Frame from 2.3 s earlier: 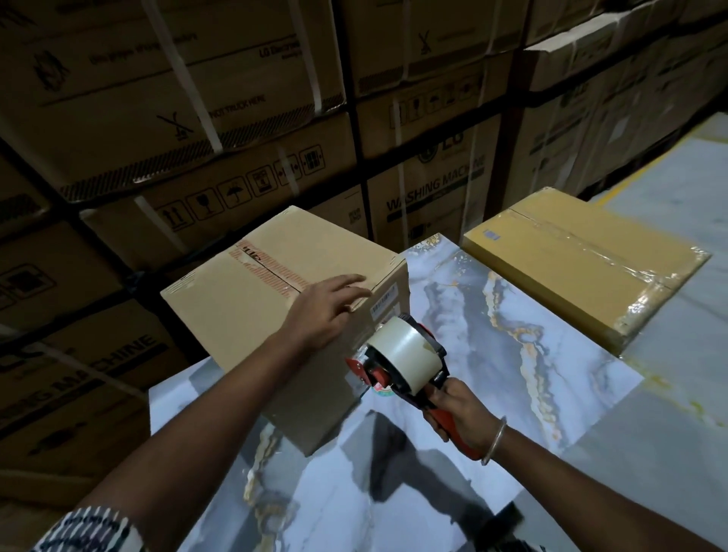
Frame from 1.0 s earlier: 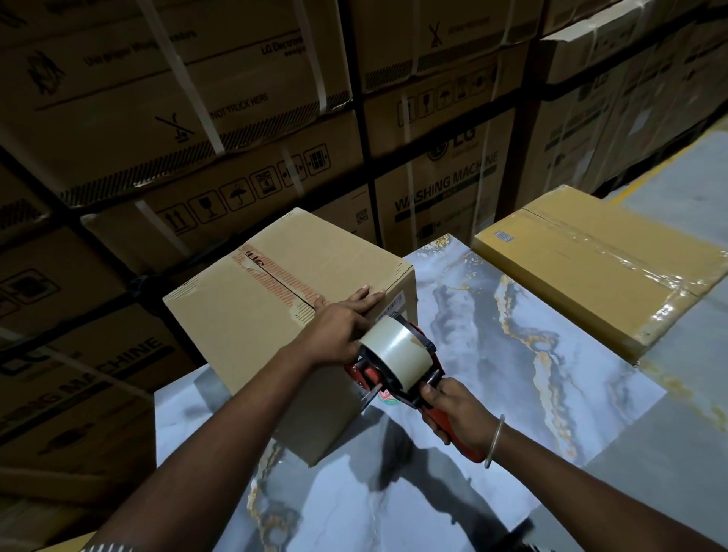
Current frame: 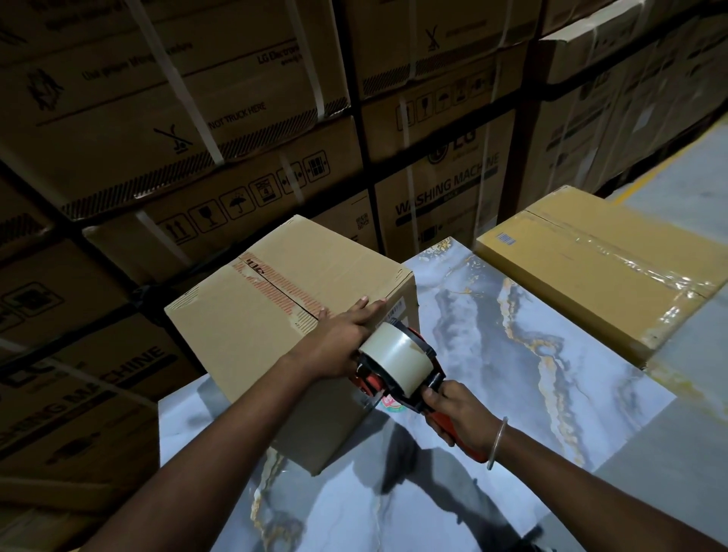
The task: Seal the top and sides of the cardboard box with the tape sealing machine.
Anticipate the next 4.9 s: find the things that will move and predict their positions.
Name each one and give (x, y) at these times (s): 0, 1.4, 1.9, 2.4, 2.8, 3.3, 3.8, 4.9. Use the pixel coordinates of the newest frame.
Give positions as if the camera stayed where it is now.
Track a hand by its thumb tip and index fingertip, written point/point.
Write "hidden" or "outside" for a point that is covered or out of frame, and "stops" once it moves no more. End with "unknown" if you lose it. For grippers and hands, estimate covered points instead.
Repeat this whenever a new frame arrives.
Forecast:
red and black tape dispenser: (404, 373) (453, 352) (441, 327) (384, 276) (368, 276) (372, 282) (363, 293) (268, 325)
brown cardboard box with red-printed tape: (295, 318) (295, 318) (298, 321) (318, 342) (331, 353) (339, 343) (361, 336) (370, 332)
left hand: (361, 357)/(378, 329) (376, 338)/(347, 283) (362, 341)/(346, 298) (343, 409)/(354, 351) (358, 405)/(302, 397) (365, 361)/(322, 407) (366, 373)/(305, 405) (199, 352)/(224, 366)
right hand: (415, 389)/(431, 412) (460, 371)/(457, 402) (448, 344)/(441, 380) (392, 291)/(396, 333) (379, 291)/(378, 329) (381, 291)/(382, 335) (379, 304)/(385, 346) (282, 341)/(303, 372)

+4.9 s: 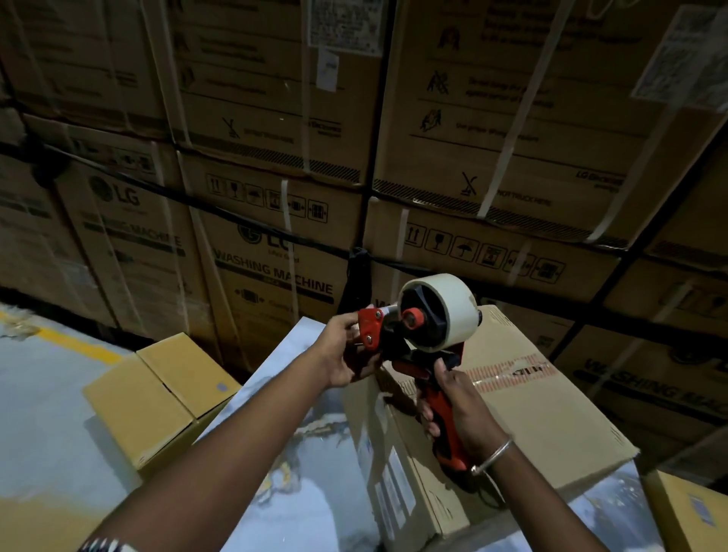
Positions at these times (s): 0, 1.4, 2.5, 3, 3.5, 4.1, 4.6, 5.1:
red and black tape dispenser: (430, 341) (399, 350) (392, 348) (388, 347) (399, 383) (410, 386) (412, 370) (414, 379)
brown cardboard box with red-printed tape: (478, 427) (478, 427) (478, 427) (469, 421) (465, 417) (471, 418) (475, 408) (475, 409)
left hand: (374, 316)/(378, 337) (359, 302)/(356, 315) (354, 323)/(350, 331) (354, 325)/(350, 337) (368, 313)/(352, 336) (355, 316)/(371, 333) (383, 338)/(389, 320) (389, 355)/(395, 328)
right hand: (435, 360)/(415, 392) (400, 363)/(396, 398) (392, 361)/(391, 397) (390, 355)/(389, 393) (403, 398)/(409, 445) (410, 404)/(415, 454) (413, 379)/(415, 426) (417, 392)/(419, 441)

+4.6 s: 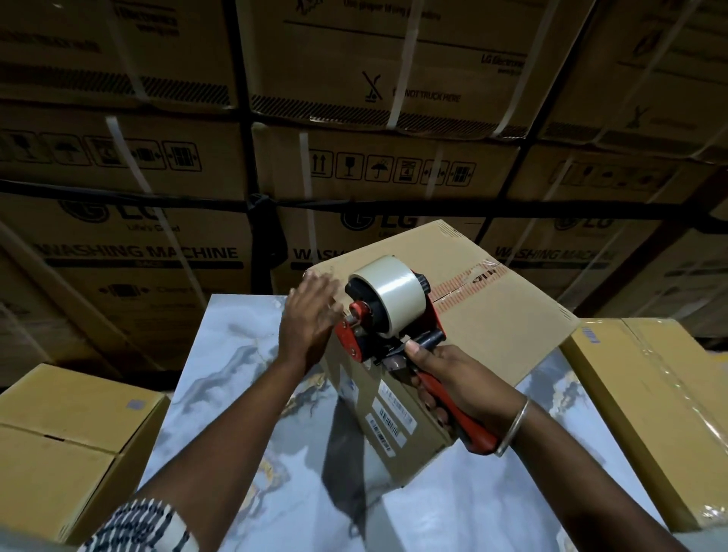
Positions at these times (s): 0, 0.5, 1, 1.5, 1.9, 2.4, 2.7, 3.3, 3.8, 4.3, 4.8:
red and black tape dispenser: (394, 327) (402, 338) (429, 369) (418, 334) (440, 371) (437, 366) (448, 375) (471, 404) (483, 441) (492, 450) (496, 451)
brown cardboard box with red-printed tape: (437, 330) (439, 334) (438, 336) (440, 320) (438, 317) (437, 316) (438, 313) (439, 312) (445, 313) (456, 308) (457, 309)
left hand: (335, 297)/(331, 273) (348, 313)/(343, 281) (370, 346)/(370, 318) (364, 320)/(368, 301) (366, 314)/(377, 294) (382, 345)/(384, 335) (383, 334)/(388, 320) (410, 362)/(415, 345) (417, 360)/(431, 334) (456, 372)/(453, 378) (457, 373)/(452, 379)
right hand: (402, 339)/(413, 383) (413, 352)/(425, 398) (441, 390)/(458, 438) (425, 350)/(444, 395) (452, 392)/(483, 444) (448, 384)/(470, 430) (460, 398)/(484, 440) (482, 435)/(513, 482) (497, 481)/(500, 506) (503, 484)/(495, 507) (517, 500)/(511, 519)

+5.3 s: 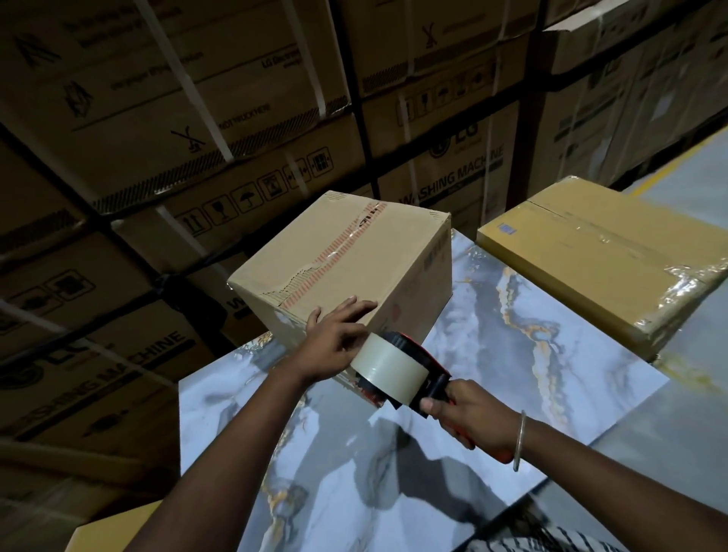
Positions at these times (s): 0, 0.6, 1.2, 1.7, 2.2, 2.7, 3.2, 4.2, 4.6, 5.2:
red and black tape dispenser: (402, 378) (446, 361) (416, 311) (324, 243) (336, 250) (331, 249) (323, 259) (298, 288) (297, 287) (319, 275)
brown cardboard box with red-printed tape: (346, 282) (346, 282) (341, 285) (355, 313) (354, 306) (356, 305) (360, 307) (351, 334) stops
left hand: (365, 342)/(372, 342) (366, 339)/(374, 324) (358, 341)/(362, 308) (304, 353)/(297, 327) (276, 359)/(267, 346) (331, 366)/(276, 338) (321, 385)/(288, 346) (217, 309)/(216, 311) (217, 292)/(225, 317) (216, 296)/(227, 310)
right hand: (419, 403)/(439, 417) (457, 387)/(474, 404) (423, 329)/(440, 362) (331, 257)/(339, 290) (337, 257)/(349, 298) (337, 259)/(348, 298) (328, 271)/(340, 307) (306, 295)/(304, 334) (306, 295)/(306, 334) (326, 284)/(312, 321)

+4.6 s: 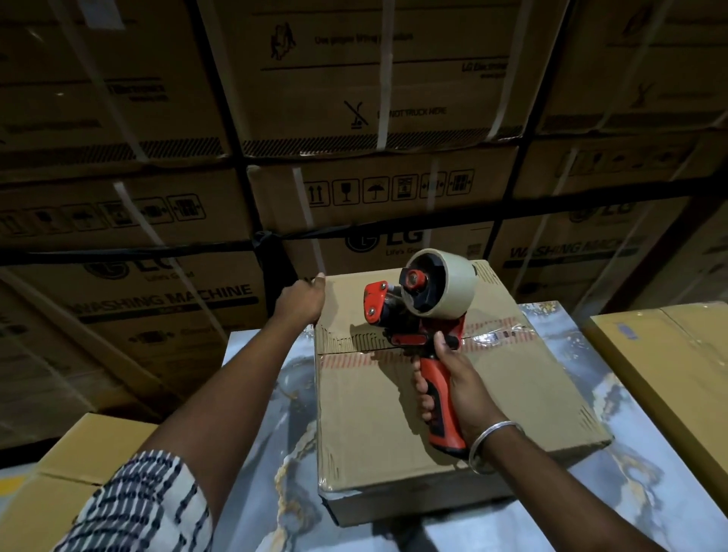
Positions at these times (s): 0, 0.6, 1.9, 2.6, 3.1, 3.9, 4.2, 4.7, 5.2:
red and black tape dispenser: (427, 319) (460, 318) (579, 280) (587, 285) (579, 282) (573, 285) (573, 284) (572, 282) (613, 323)
brown cardboard box with red-printed tape: (438, 389) (438, 389) (438, 389) (438, 389) (438, 389) (438, 389) (438, 389) (438, 389) (433, 366)
left hand: (318, 274)/(311, 299) (314, 276)/(314, 292) (487, 290)/(502, 288) (485, 277)/(496, 274) (491, 242)/(485, 248) (472, 249)/(470, 258) (476, 244)/(460, 258) (486, 252)/(471, 266) (497, 265)/(501, 260)
right hand: (435, 332)/(415, 373) (463, 332)/(431, 364) (590, 288)/(577, 332) (597, 297)/(581, 336) (579, 295)/(567, 332) (579, 294)/(561, 333) (579, 293)/(565, 333) (574, 290)/(579, 336) (616, 336)/(621, 378)

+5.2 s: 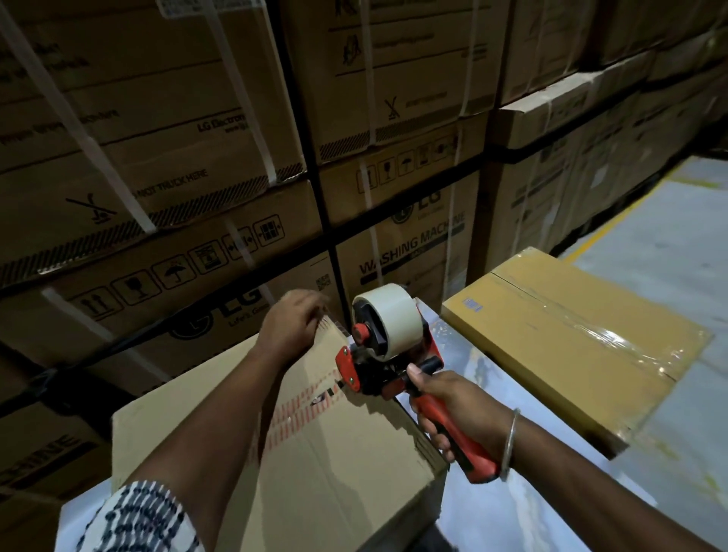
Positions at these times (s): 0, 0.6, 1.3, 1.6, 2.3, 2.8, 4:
red and black tape dispenser: (395, 354) (370, 331) (425, 360) (414, 356) (450, 371) (424, 356) (469, 412)
brown cardboard box with red-printed tape: (290, 446) (274, 441) (272, 434) (267, 435) (257, 441) (239, 439) (235, 452)
left hand: (319, 309)/(323, 300) (308, 321)/(307, 309) (334, 339)/(350, 332) (345, 346)/(349, 343) (361, 349)/(370, 342) (371, 357)/(379, 358) (385, 368)/(386, 372)
right hand: (406, 362)/(411, 415) (378, 336)/(363, 369) (441, 367)/(457, 416) (430, 364)/(450, 407) (474, 384)/(485, 426) (440, 363)/(455, 406) (489, 432)/(485, 475)

